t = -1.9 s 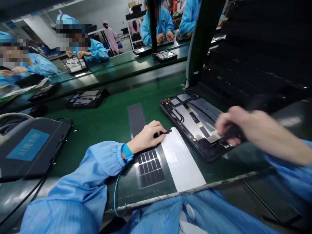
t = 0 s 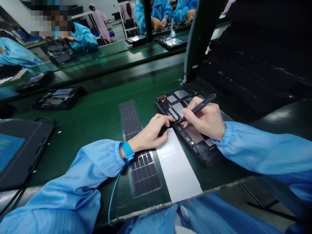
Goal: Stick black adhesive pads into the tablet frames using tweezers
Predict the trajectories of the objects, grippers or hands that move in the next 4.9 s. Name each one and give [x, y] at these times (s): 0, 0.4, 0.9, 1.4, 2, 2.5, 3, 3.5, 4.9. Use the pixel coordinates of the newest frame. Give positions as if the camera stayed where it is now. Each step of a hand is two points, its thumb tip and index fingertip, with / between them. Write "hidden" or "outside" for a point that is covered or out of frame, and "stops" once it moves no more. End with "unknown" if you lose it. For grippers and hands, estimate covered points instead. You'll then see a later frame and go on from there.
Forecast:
black tweezers: [197, 108] [195, 107] [221, 98] [153, 130] [166, 108] [176, 100] [178, 98] [178, 98] hidden
black adhesive pad: hidden hidden hidden [147, 149] [152, 131] [173, 122] [173, 122] [174, 124] hidden
left hand: [166, 133]/[169, 130] [166, 133]/[169, 130] [161, 131]/[166, 131] [144, 144]/[140, 141] [144, 142]/[140, 141] [167, 132]/[164, 132] [169, 137]/[169, 139] [167, 139]/[170, 143] [173, 105]/[161, 118]
right hand: [181, 112]/[191, 117] [180, 112]/[189, 116] [191, 107]/[194, 109] [143, 140]/[148, 140] [155, 113]/[163, 114] [169, 102]/[173, 107] [171, 100]/[177, 105] [171, 100]/[176, 105] [195, 94]/[196, 96]

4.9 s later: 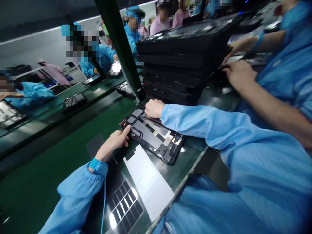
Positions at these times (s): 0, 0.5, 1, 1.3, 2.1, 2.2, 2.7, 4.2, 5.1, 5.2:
black tweezers: hidden [139, 98] [137, 119] [122, 125] [123, 126] [122, 126] [124, 124] [182, 109] [128, 140] [130, 141]
black tablet frame: [153, 135] [111, 124] [71, 132] [47, 137] [47, 137] [47, 137] [47, 137] [47, 137] hidden hidden
black tablet frame: [126, 90] [126, 90] [126, 90] [126, 90] [126, 90] [126, 90] [117, 94] [169, 136] [156, 145] [156, 145]
left hand: [132, 126]/[129, 140] [91, 118]/[85, 123] unknown
right hand: [146, 111]/[149, 111] [141, 103]/[144, 108] [137, 120]/[139, 120] [124, 124]/[125, 123] [125, 127]/[126, 126] [124, 127]/[126, 127] [121, 125]/[124, 126] [177, 119]/[183, 127] [125, 151]/[128, 148] [127, 152]/[129, 149]

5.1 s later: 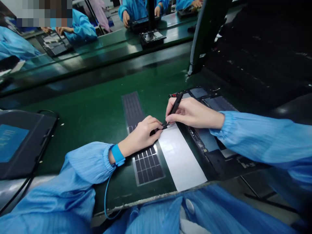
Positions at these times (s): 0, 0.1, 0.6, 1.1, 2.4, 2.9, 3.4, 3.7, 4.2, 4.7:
black tweezers: [174, 109] [174, 111] [191, 107] [216, 108] [151, 121] [150, 122] [196, 100] [195, 99] [195, 99] [197, 96]
black adhesive pad: [165, 126] [165, 126] [178, 127] [189, 125] hidden hidden hidden hidden hidden hidden
black adhesive pad: hidden hidden hidden hidden [143, 142] [143, 142] [191, 125] [187, 123] [188, 125] [187, 122]
left hand: [161, 131]/[164, 131] [161, 130]/[163, 131] [164, 129]/[160, 133] [178, 130]/[176, 128] [141, 136]/[141, 131] [144, 135]/[141, 131] [161, 119]/[157, 121] [176, 137]/[179, 132] [174, 140]/[181, 139] [173, 139]/[181, 138]
right hand: [167, 119]/[169, 117] [167, 120]/[169, 119] [176, 118]/[183, 117] [191, 116]/[206, 119] [141, 134]/[146, 133] [139, 134]/[146, 133] [184, 103]/[190, 109] [182, 103]/[189, 108] [184, 102]/[190, 107] [186, 101]/[190, 104]

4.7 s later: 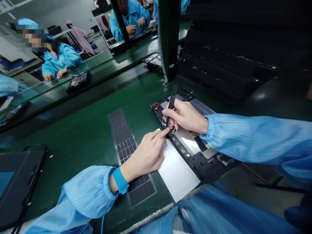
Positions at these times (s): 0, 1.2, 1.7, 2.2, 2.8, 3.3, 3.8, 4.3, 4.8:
black tweezers: [171, 105] hidden [193, 69] [168, 102] [147, 92] [147, 93] [148, 93] [149, 93] [152, 69]
black tablet frame: [193, 135] [199, 137] [149, 101] [89, 97] [80, 100] stops
black tablet frame: [154, 62] [154, 62] [154, 62] [154, 62] [154, 62] [154, 62] [154, 62] [154, 62] [132, 74]
left hand: [160, 150]/[167, 147] [166, 111]/[158, 130] [110, 82]/[104, 89] [90, 99]/[88, 105] [123, 104]/[122, 103] [121, 104]/[120, 102] [121, 104]/[120, 102] [122, 104]/[122, 102] [140, 90]/[129, 88]
right hand: [163, 112]/[168, 113] [183, 92]/[188, 96] [188, 74]/[184, 85] [166, 105]/[170, 102] [151, 97]/[151, 92] [151, 97]/[151, 92] unknown

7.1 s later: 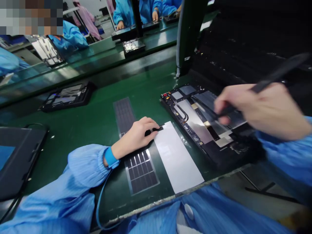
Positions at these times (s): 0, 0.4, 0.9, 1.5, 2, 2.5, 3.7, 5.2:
black tweezers: [261, 86] [172, 113] [172, 110] [205, 92] [207, 107] [205, 122] [146, 135] [176, 95]
black adhesive pad: [161, 127] [161, 127] [161, 125] [182, 113] [183, 121] [181, 122] hidden hidden
black adhesive pad: hidden hidden hidden hidden hidden hidden [140, 157] [180, 117]
left hand: [158, 131]/[161, 130] [158, 131]/[160, 133] [158, 131]/[160, 133] [163, 129]/[163, 129] [172, 129]/[171, 127] [173, 132]/[174, 132] [140, 149]/[133, 135] [172, 135]/[171, 131]
right hand: [203, 99]/[204, 111] [164, 123]/[168, 122] [164, 122]/[168, 119] [182, 103]/[193, 105] [186, 113]/[197, 118] [186, 123]/[193, 126] [137, 148]/[143, 147] [170, 99]/[178, 106]

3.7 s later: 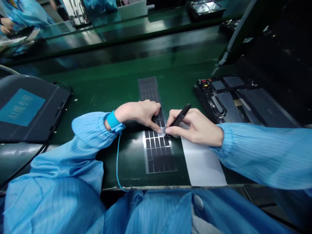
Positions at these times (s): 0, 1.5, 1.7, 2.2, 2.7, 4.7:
black tweezers: [178, 120] [224, 82] [225, 82] [225, 80] [232, 75] [218, 83]
black adhesive pad: [166, 140] [219, 110] [220, 110] [220, 112] hidden hidden
left hand: [160, 133]/[155, 118] [201, 128]/[204, 122] [201, 128]/[206, 126] [200, 129]/[205, 134] [203, 135]/[210, 138] unknown
right hand: [165, 130]/[171, 131] [214, 86]/[220, 96] [215, 85]/[219, 95] [214, 86]/[218, 95] [219, 81]/[221, 90] [218, 89]/[217, 90]

